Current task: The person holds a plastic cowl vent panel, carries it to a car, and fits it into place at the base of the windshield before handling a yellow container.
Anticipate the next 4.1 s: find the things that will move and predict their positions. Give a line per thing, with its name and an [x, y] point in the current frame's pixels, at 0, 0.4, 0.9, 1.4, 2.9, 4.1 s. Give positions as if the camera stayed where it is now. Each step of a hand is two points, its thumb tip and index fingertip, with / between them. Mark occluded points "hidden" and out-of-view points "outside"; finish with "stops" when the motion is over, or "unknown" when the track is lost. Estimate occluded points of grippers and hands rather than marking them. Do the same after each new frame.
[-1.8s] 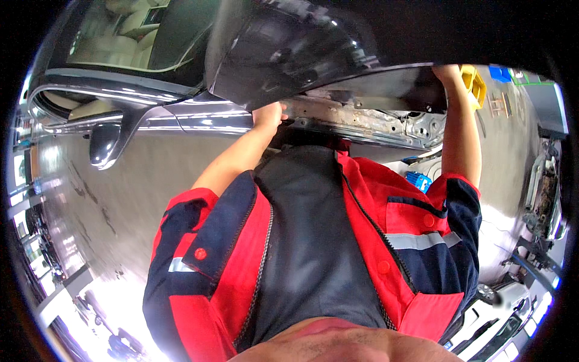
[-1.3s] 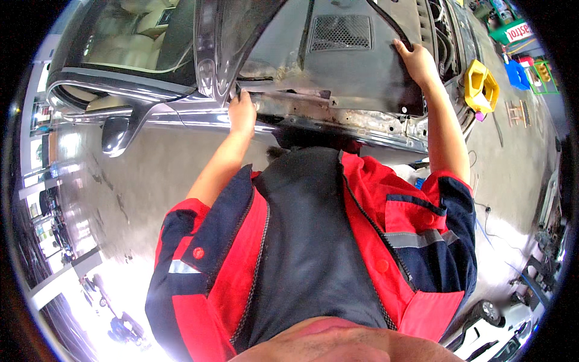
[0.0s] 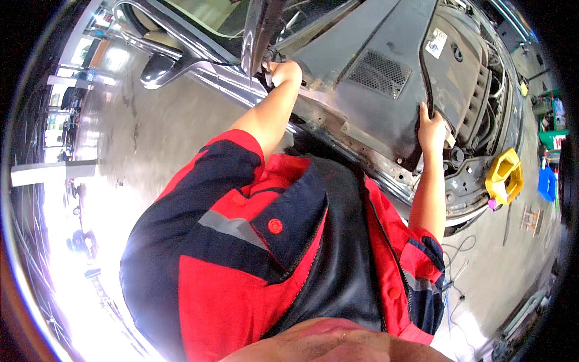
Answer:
gray plastic cowl vent panel: [380, 43] [384, 36] [374, 36] [374, 39] [317, 33] [341, 45]
left hand: [280, 63]/[273, 65] [285, 63]/[278, 60] [296, 55]/[269, 59] [319, 120]/[316, 111] [237, 35]/[233, 36] [237, 61]/[242, 54]
right hand: [422, 104]/[429, 114] [434, 97]/[438, 109] [428, 101]/[426, 108] [416, 99]/[414, 106] [322, 88]/[327, 87] [401, 141]/[408, 147]

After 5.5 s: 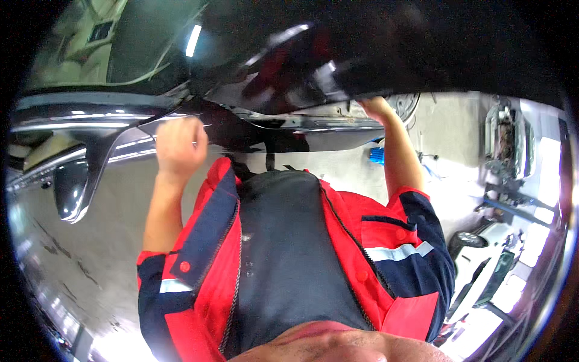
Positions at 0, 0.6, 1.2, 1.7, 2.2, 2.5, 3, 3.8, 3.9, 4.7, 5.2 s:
gray plastic cowl vent panel: hidden [325, 23] [325, 8] outside outside outside [288, 4] [291, 8] [289, 10] [295, 23] [292, 28]
left hand: [205, 126]/[200, 124] [293, 153]/[284, 140] [269, 72]/[252, 61] [246, 37]/[224, 33] [231, 14]/[212, 8] [219, 30]/[204, 21] [218, 30]/[203, 21] [235, 65]/[201, 67] [230, 64]/[198, 66] [240, 106]/[232, 108] [237, 105]/[234, 112]
right hand: [356, 94]/[357, 91] [348, 115]/[346, 113] [329, 58]/[329, 55] [323, 41]/[319, 34] [325, 48]/[321, 37] [322, 48]/[320, 37] [317, 45]/[319, 39] [322, 40]/[326, 42] [320, 39]/[324, 40] [334, 47]/[332, 39] [339, 46]/[336, 38]

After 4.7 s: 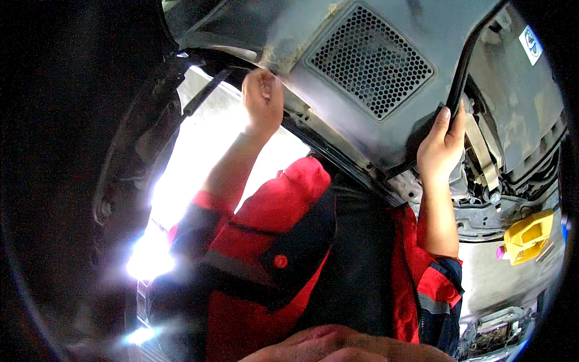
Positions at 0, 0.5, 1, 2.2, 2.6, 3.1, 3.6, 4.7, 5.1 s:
gray plastic cowl vent panel: [389, 23] [388, 20] [393, 22] outside outside outside outside outside outside
left hand: [274, 79]/[268, 75] [274, 75]/[268, 79] [304, 64]/[301, 54] outside outside outside outside outside outside

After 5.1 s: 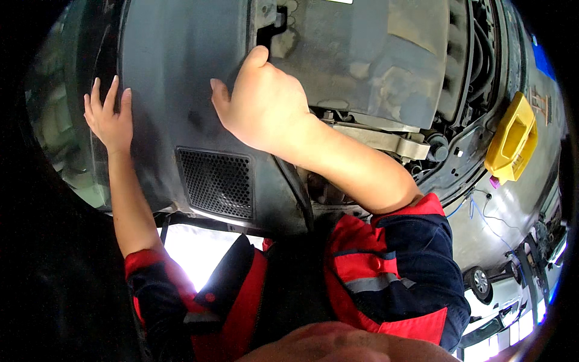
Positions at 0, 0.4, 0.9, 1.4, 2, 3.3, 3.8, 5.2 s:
gray plastic cowl vent panel: [181, 81] [189, 101] [186, 98] [193, 118] [223, 177] [220, 125] [217, 118] [199, 115]
left hand: [129, 90]/[118, 75] [128, 83]/[117, 68] [125, 85]/[113, 70] [126, 81]/[115, 67] [134, 166]/[124, 155] [193, 197]/[206, 192] [194, 199]/[207, 191] [172, 145]/[142, 143]
right hand: [222, 89]/[259, 74] [283, 198]/[291, 163] [273, 215]/[285, 196] [282, 206]/[285, 185] [296, 196]/[290, 172] [315, 177]/[315, 169] [320, 175]/[322, 161] [316, 182]/[312, 168]

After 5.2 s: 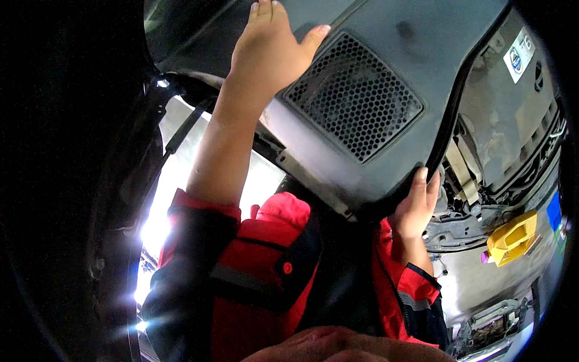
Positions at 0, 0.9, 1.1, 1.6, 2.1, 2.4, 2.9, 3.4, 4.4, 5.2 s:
gray plastic cowl vent panel: [385, 32] [386, 20] [387, 13] [391, 6] [390, 8] [381, 40] [339, 92] [339, 148] hidden outside
left hand: [312, 27]/outside outside outside outside outside [306, 38]/[270, 2] [319, 127]/[266, 92] [306, 151]/[281, 122] [186, 158]/[188, 149] [185, 57]/[188, 40]
right hand: [425, 166]/[420, 153] [405, 156]/[402, 151] [399, 150]/[398, 146] [382, 145]/[423, 135] [375, 145]/[422, 135] [384, 138]/[431, 128] [378, 144]/[409, 127] [336, 187]/[354, 177] [289, 79]/[287, 66] [258, 32]/[265, 25]

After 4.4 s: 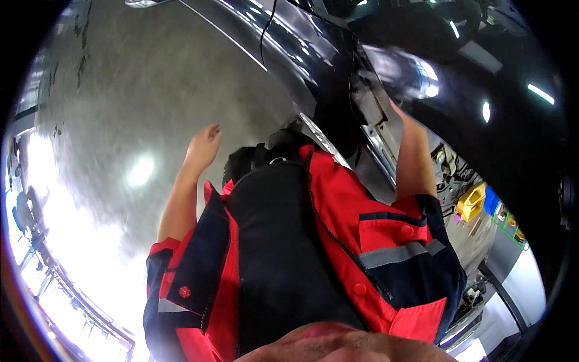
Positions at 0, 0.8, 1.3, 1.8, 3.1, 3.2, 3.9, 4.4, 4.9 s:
gray plastic cowl vent panel: hidden [411, 27] [379, 7] [388, 10] [383, 3] [383, 1] outside outside [389, 2]
left hand: [217, 136]/[215, 128] [325, 25]/[336, 16] [301, 9]/[310, 4] [308, 14]/[313, 4] [306, 8]/[302, 6] [307, 7]/[304, 4] [310, 8]/[310, 2] [306, 8]/[304, 1] [311, 8]/[309, 2]
right hand: [388, 83]/[391, 74] [366, 43]/[367, 41] [339, 32]/[347, 24] [347, 38]/[345, 28] [345, 32]/[332, 20] [346, 30]/[333, 17] [344, 21]/[336, 11] [339, 26]/[329, 18] [343, 25]/[332, 21]

